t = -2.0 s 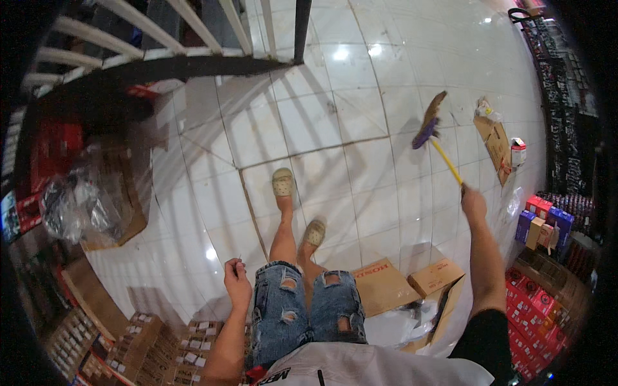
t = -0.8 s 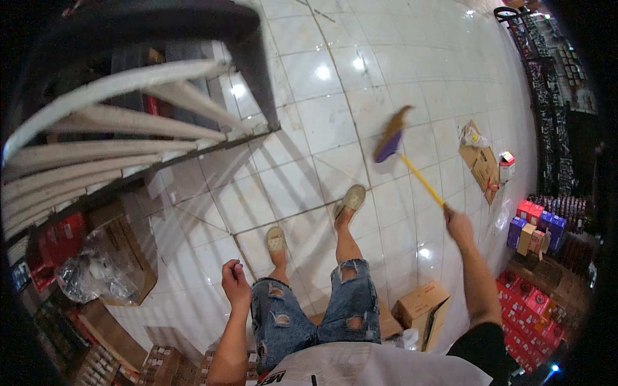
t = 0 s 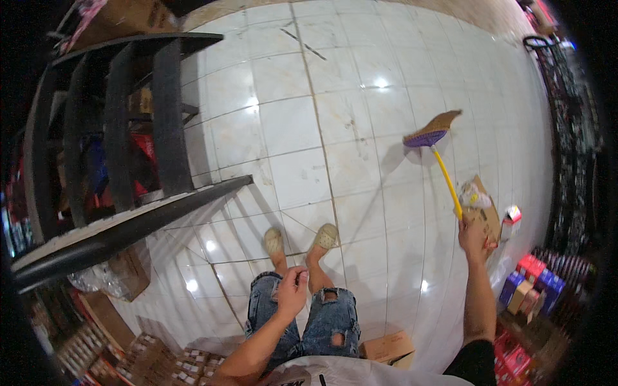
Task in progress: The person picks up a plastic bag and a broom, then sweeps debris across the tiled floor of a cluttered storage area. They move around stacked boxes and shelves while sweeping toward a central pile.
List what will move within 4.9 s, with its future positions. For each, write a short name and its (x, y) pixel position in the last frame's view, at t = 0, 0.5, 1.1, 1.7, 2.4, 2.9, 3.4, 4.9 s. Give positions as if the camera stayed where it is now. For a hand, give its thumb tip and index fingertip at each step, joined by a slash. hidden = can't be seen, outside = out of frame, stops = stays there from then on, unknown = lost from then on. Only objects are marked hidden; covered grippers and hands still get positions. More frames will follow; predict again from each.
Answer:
broom with yellow handle and purple head: (437, 156) (214, 125) (383, 65) (228, 36) outside outside outside outside
left hand: (304, 273)/(303, 270) (291, 193)/(290, 192) (237, 94)/(237, 94) unknown
right hand: (460, 220)/(463, 216) (280, 148)/(278, 143) (419, 97)/(419, 99) (267, 44)/(271, 49) outside outside outside outside

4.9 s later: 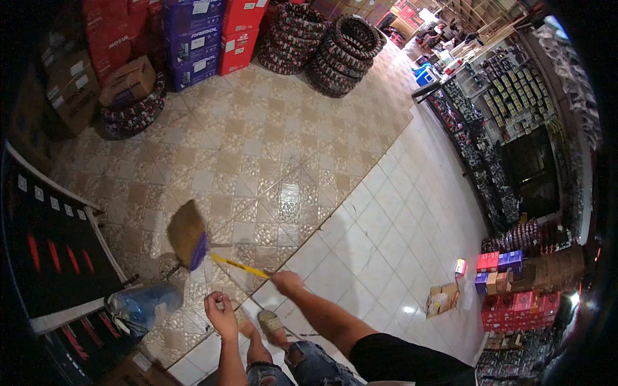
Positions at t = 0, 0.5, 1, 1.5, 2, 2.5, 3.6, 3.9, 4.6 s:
broom with yellow handle and purple head: (219, 259) (243, 239) (208, 255) (222, 213) (197, 226) (263, 160) (329, 129) (291, 117) (328, 199)
left hand: (225, 297)/(222, 297) (229, 287)/(228, 284) (231, 287)/(230, 281) (219, 260)/(215, 256) (224, 220)/(221, 216) (265, 182)/(264, 177) (323, 128)/(323, 126) (353, 146)/(354, 143) (316, 182)/(321, 183)
right hand: (271, 279)/(269, 271) (299, 281)/(294, 271) (274, 279)/(265, 272) (292, 256)/(289, 248) (257, 238)/(256, 236) (324, 206)/(321, 203) (352, 179)/(351, 175) (308, 170)/(309, 174) (252, 232)/(252, 242)

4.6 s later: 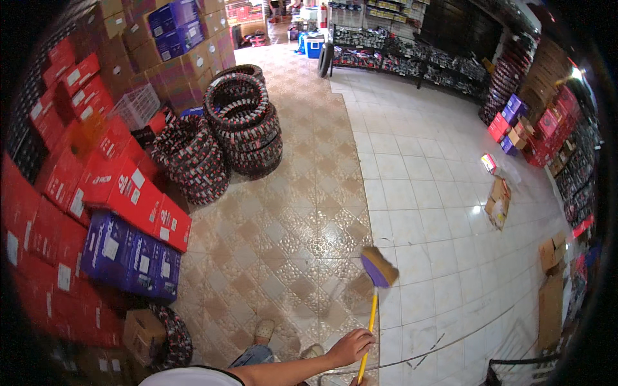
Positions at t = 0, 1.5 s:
left hand: (370, 345)/(373, 339) (393, 276)/(395, 272)
right hand: (355, 379)/(360, 378) (389, 299)/(385, 302)

